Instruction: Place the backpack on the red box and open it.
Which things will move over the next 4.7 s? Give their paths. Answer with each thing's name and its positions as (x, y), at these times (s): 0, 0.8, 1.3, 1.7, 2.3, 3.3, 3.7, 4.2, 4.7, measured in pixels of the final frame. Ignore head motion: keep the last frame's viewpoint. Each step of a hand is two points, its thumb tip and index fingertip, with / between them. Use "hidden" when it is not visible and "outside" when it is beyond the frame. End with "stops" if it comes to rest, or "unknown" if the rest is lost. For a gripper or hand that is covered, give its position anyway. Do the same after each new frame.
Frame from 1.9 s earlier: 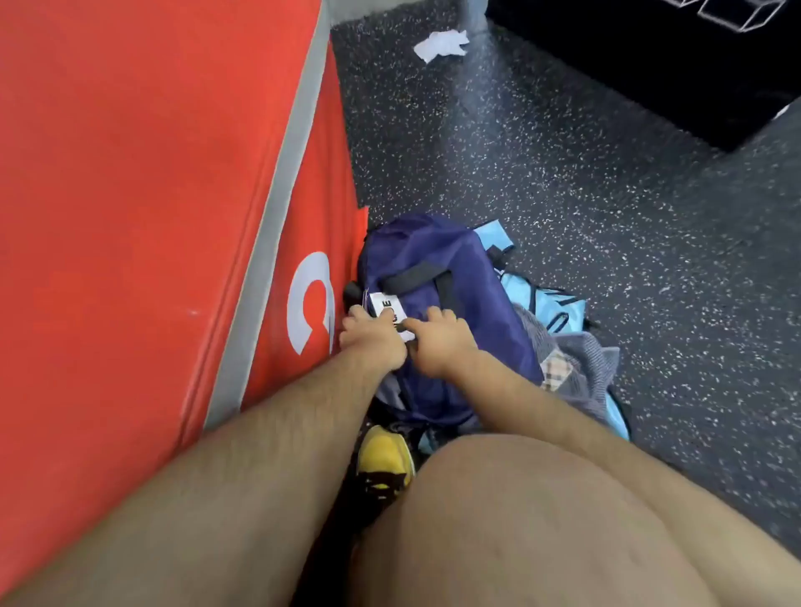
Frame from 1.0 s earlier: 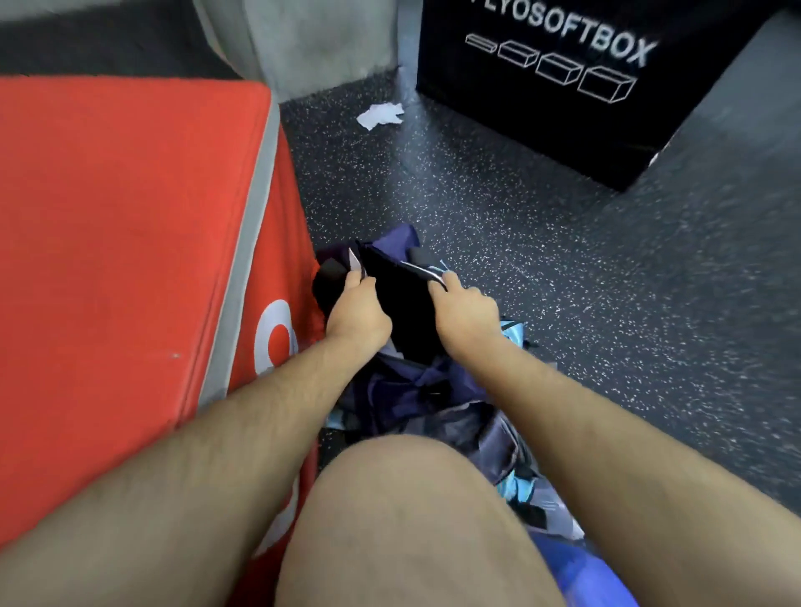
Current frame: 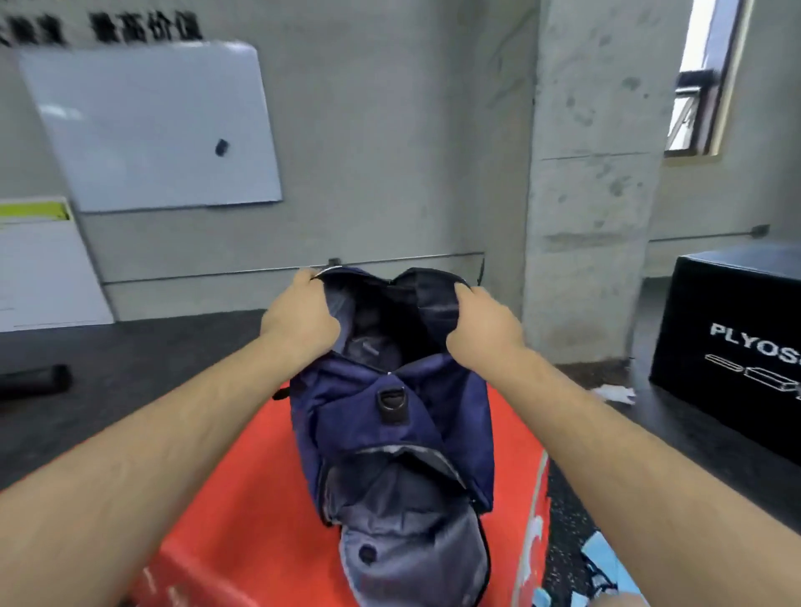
navy purple duffel backpack: (393, 400) (345, 498) (352, 487) (353, 494) (353, 489) (351, 492) (320, 484) (225, 456) (234, 465)
left hand: (315, 314)/(320, 301) (301, 467)/(325, 450) (302, 457)/(291, 453) (340, 482)/(342, 454) (350, 482)/(325, 484) (345, 559)/(365, 486) (288, 528)/(307, 480) (192, 506)/(216, 469) (255, 518)/(257, 476)
right hand: (465, 331)/(460, 290) (352, 445)/(352, 435) (401, 441)/(418, 422) (385, 449)/(385, 411) (366, 470)/(398, 465) (367, 515)/(371, 473) (308, 493)/(313, 465) (209, 458)/(236, 453) (249, 510)/(255, 465)

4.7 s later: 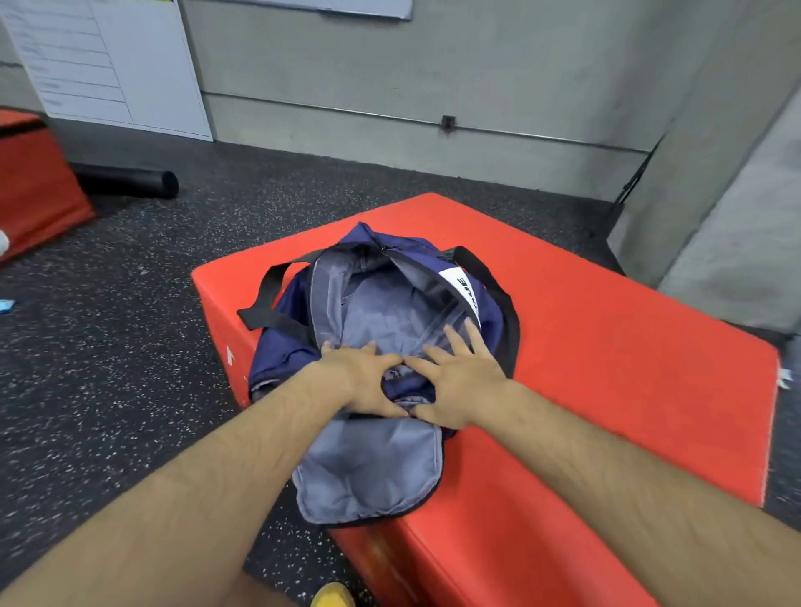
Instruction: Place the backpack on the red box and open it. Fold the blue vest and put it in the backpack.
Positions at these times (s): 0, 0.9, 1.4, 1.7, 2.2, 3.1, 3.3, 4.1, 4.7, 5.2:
navy purple duffel backpack: (386, 344) (370, 346) (322, 316) (322, 316) (321, 317) (319, 310) (320, 311) (336, 318) stops
left hand: (411, 414)/(403, 361) (351, 344)/(331, 319) (305, 320)/(283, 307) (329, 322)/(313, 330) (315, 306)/(301, 298) (249, 273)/(250, 244) (263, 277)/(263, 246) (786, 409)/(772, 383) outside outside
right hand: (405, 404)/(406, 350) (382, 376)/(423, 331) (347, 339)/(365, 319) (400, 327)/(399, 314) (371, 311)/(374, 305) (390, 285)/(393, 233) (379, 289)/(384, 249) outside outside outside

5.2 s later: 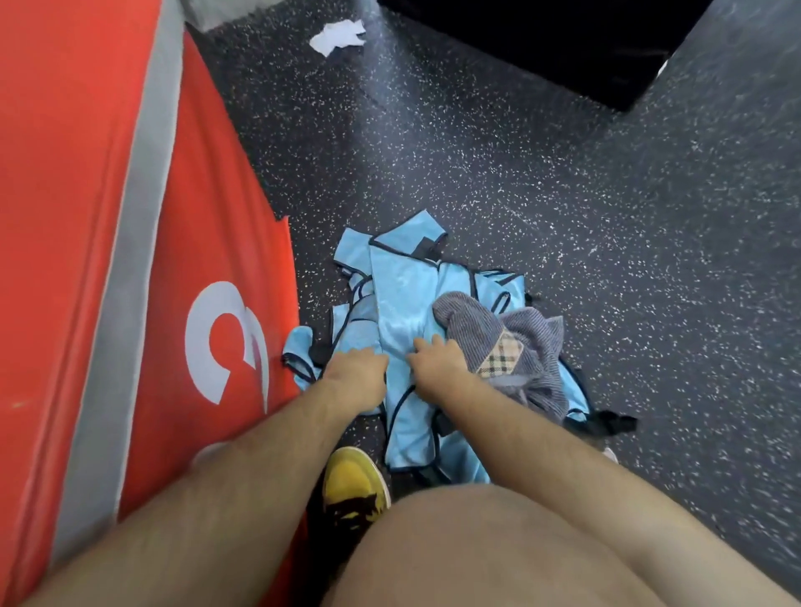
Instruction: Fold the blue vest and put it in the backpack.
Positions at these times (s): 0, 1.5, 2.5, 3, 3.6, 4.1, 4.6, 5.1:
light blue vest with black trim: (403, 338) outside outside outside outside outside hidden hidden

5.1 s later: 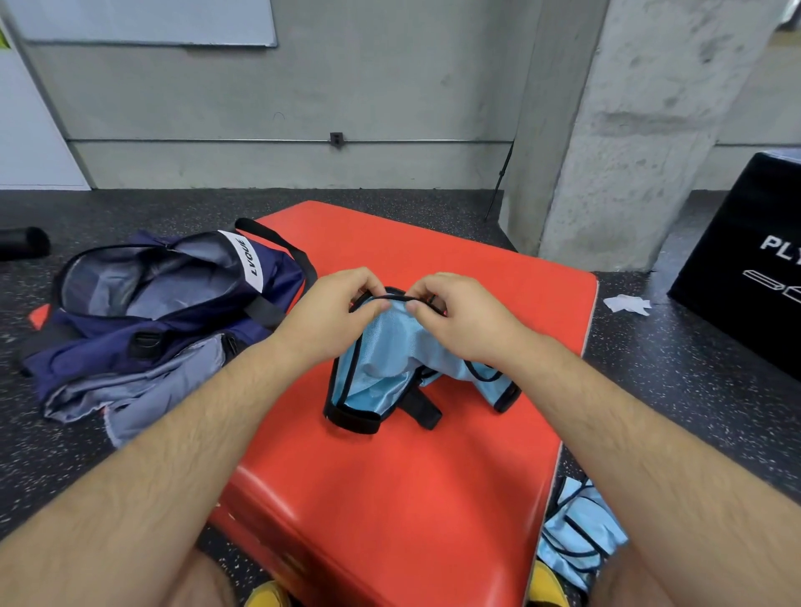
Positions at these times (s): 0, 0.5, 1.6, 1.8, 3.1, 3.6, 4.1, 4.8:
light blue vest with black trim: (398, 353) (397, 342) (425, 233) (432, 254) (418, 321) (424, 332) (439, 348) (439, 356)
left hand: (387, 302)/(381, 302) (368, 271)/(376, 272) (122, 50)/(114, 41) outside (313, 400)/(318, 387) (395, 407)/(392, 390) (438, 397)/(426, 361) (360, 348)/(347, 327)
right hand: (409, 303)/(406, 306) (425, 302)/(421, 304) outside outside (543, 394)/(541, 387) (474, 403)/(475, 380) (462, 409)/(468, 368) (368, 351)/(372, 332)

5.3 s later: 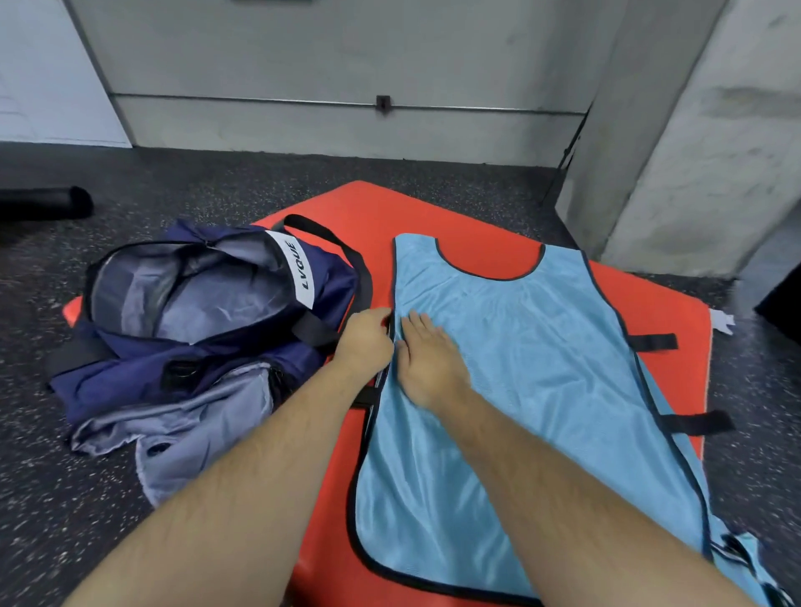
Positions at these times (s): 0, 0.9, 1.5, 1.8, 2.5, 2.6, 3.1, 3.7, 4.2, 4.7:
light blue vest with black trim: (516, 407) (513, 406) (506, 417) (516, 415) (534, 432) (535, 437) (532, 435) (510, 401) (515, 421) (526, 435)
left hand: (381, 332)/(386, 335) (421, 322)/(430, 326) (503, 356)/(497, 329) (507, 363)/(497, 332) (643, 481)/(632, 430) (649, 512)/(639, 456) (513, 441)/(507, 397) (429, 396)/(427, 361) (542, 554)/(544, 490) (532, 588)/(532, 564)
right hand: (405, 339)/(408, 315) (398, 362)/(406, 311) (515, 363)/(520, 335) (588, 364)/(598, 342) (665, 493)/(647, 443) (665, 505)/(661, 462) (557, 477)/(556, 425) (444, 420)/(449, 380) (550, 584)/(555, 505) (651, 597)/(608, 540)

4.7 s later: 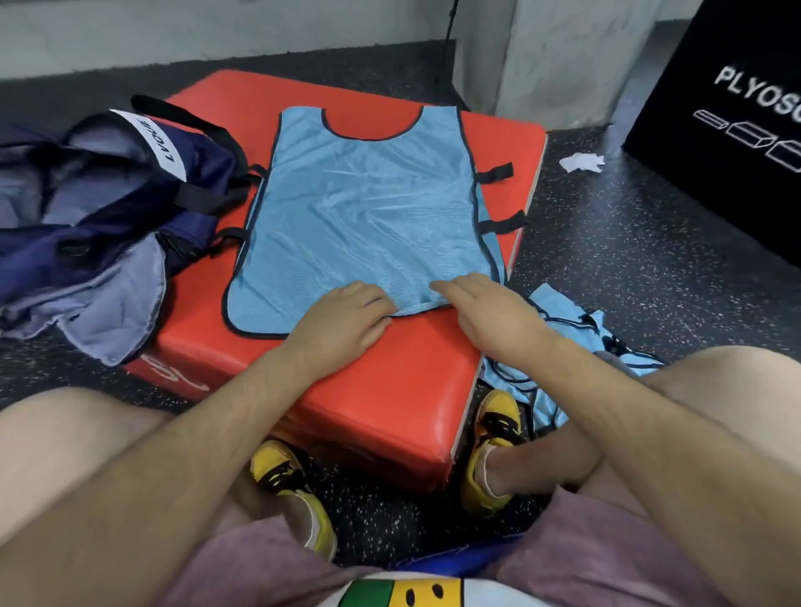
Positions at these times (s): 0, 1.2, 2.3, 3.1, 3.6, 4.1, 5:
light blue vest with black trim: (369, 225) (377, 250) (380, 251) (375, 236) (349, 29) (370, 135) (368, 188)
left hand: (386, 321)/(391, 313) (210, 165)/(215, 175) (265, 184)/(283, 185) (272, 148)/(273, 149) outside (122, 33)/outside (269, 256)/(285, 245)
right hand: (468, 310)/(440, 285) (542, 151)/(545, 166) (477, 166)/(460, 170) (466, 148)/(464, 147) outside outside (486, 232)/(472, 220)

